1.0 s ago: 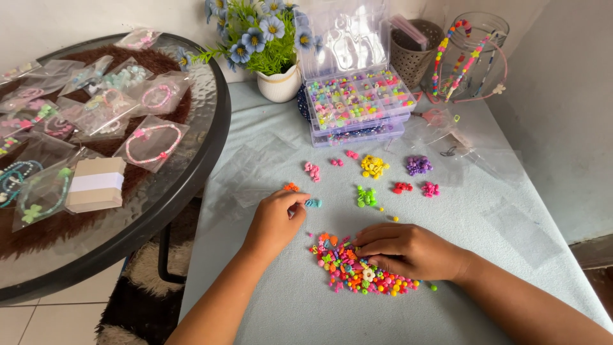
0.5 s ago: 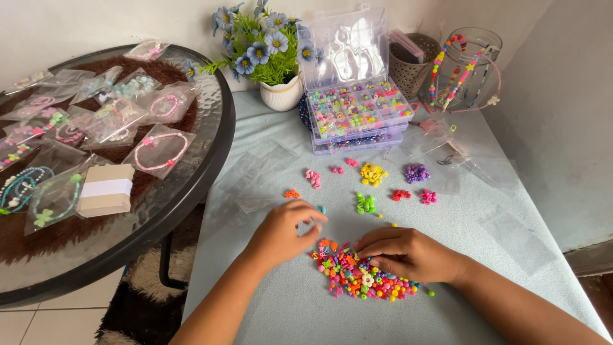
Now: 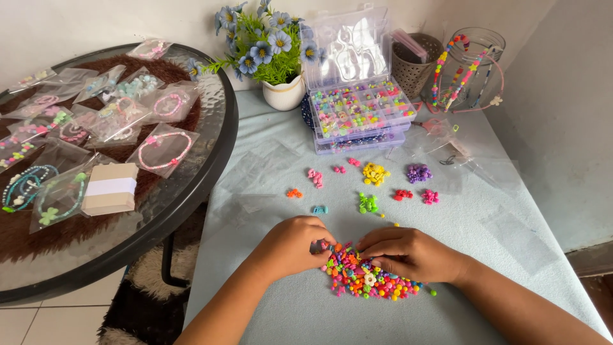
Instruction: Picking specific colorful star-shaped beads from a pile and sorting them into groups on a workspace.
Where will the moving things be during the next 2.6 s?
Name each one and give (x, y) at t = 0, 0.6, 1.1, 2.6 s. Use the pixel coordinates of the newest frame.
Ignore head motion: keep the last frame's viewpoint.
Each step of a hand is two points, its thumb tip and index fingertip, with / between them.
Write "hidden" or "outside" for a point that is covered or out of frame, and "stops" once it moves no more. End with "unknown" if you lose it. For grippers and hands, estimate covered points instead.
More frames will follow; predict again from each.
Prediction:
left hand: (327, 252)/(335, 248) (329, 250)/(329, 245) (308, 223)/(306, 222) (332, 247)/(337, 240)

